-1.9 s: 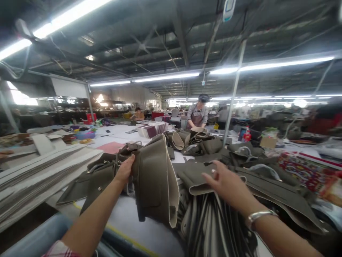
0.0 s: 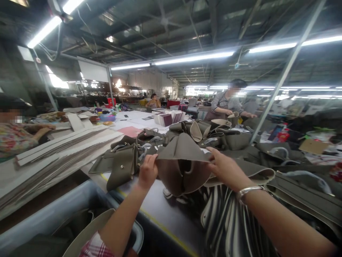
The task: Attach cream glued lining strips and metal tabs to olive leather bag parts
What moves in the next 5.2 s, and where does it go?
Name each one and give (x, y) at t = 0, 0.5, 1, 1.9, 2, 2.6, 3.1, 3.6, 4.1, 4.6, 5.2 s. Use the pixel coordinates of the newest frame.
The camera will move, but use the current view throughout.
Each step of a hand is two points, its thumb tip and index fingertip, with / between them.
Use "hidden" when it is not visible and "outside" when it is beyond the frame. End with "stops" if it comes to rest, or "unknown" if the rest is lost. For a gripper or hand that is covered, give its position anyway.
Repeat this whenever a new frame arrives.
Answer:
olive leather bag shell with open bottom: (183, 164) (199, 185) hidden hidden hidden hidden hidden hidden hidden hidden hidden
right hand: (207, 166)/(206, 154) outside unknown

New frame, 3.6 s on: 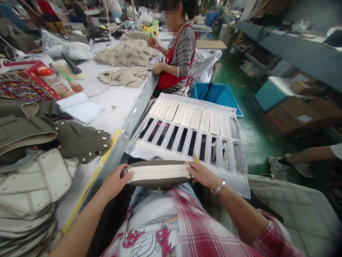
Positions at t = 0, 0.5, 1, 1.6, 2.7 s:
olive leather bag with cream base strip: (159, 175) (159, 174) (155, 174) (165, 172) (161, 172)
left hand: (132, 171)/(129, 167) (128, 170)/(127, 166) (124, 169)/(123, 178) (126, 164)/(123, 177) (130, 176)/(122, 188)
right hand: (186, 169)/(185, 170) (190, 162)/(185, 161) (147, 164)/(145, 160) (136, 177)/(132, 173) (128, 182)/(129, 181)

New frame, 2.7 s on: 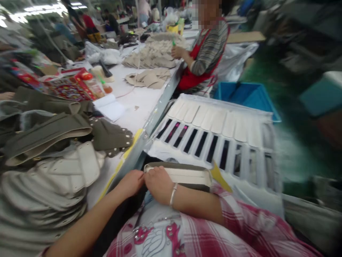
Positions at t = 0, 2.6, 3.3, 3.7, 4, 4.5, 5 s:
olive leather bag with cream base strip: (181, 178) (142, 160) (78, 152) (134, 92) (138, 98) stops
amber glue bottle with green nozzle: (107, 88) (107, 88) (107, 88) (107, 88) (107, 88) (112, 86) (133, 89)
left hand: (151, 177)/(143, 187) (110, 188)/(106, 156) unknown
right hand: (149, 182)/(149, 181) (160, 173)/(157, 160) (66, 210)/(73, 196) (145, 110)/(145, 114) (132, 113)/(130, 115) unknown

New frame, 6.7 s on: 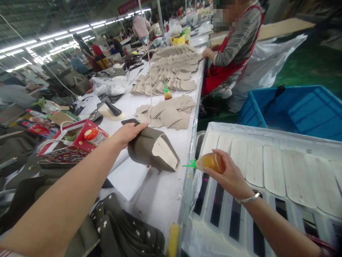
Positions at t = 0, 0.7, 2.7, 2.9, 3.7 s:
olive leather bag with cream base strip: (152, 148) (157, 143) hidden (166, 145) (164, 148)
amber glue bottle with green nozzle: (211, 163) (199, 165) (208, 168) (208, 170) (209, 171)
left hand: (148, 123)/(145, 130) (161, 116)/(154, 122) unknown
right hand: (205, 167)/(213, 151) (197, 169)/(197, 155) (204, 172)/(207, 158) (204, 171)/(208, 158) (207, 172)/(213, 162)

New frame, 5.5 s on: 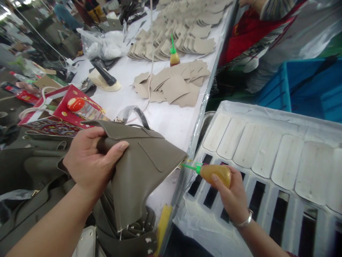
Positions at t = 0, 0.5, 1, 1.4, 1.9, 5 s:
olive leather bag with cream base strip: hidden hidden (141, 167) (144, 163) (151, 141) (149, 164)
amber glue bottle with green nozzle: (214, 175) (207, 188) (216, 180) (215, 179) (220, 176) (218, 186)
right hand: (214, 175)/(221, 167) (206, 195)/(211, 183) (214, 183)/(226, 171) (215, 179)/(224, 168) (216, 180)/(230, 166) (217, 184)/(225, 184)

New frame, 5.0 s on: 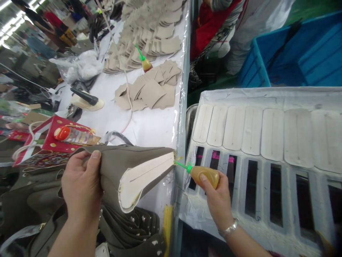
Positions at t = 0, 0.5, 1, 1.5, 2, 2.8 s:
olive leather bag with cream base strip: (131, 173) (127, 175) (132, 168) (130, 167) (131, 166) (127, 177)
amber glue bottle with green nozzle: (204, 176) (201, 177) (195, 177) (182, 172) (185, 179) (176, 197)
left hand: (98, 153)/(94, 152) (87, 160)/(89, 159) (88, 156)/(91, 155) (86, 157)/(93, 158) (85, 160)/(92, 161) (82, 173)/(88, 171)

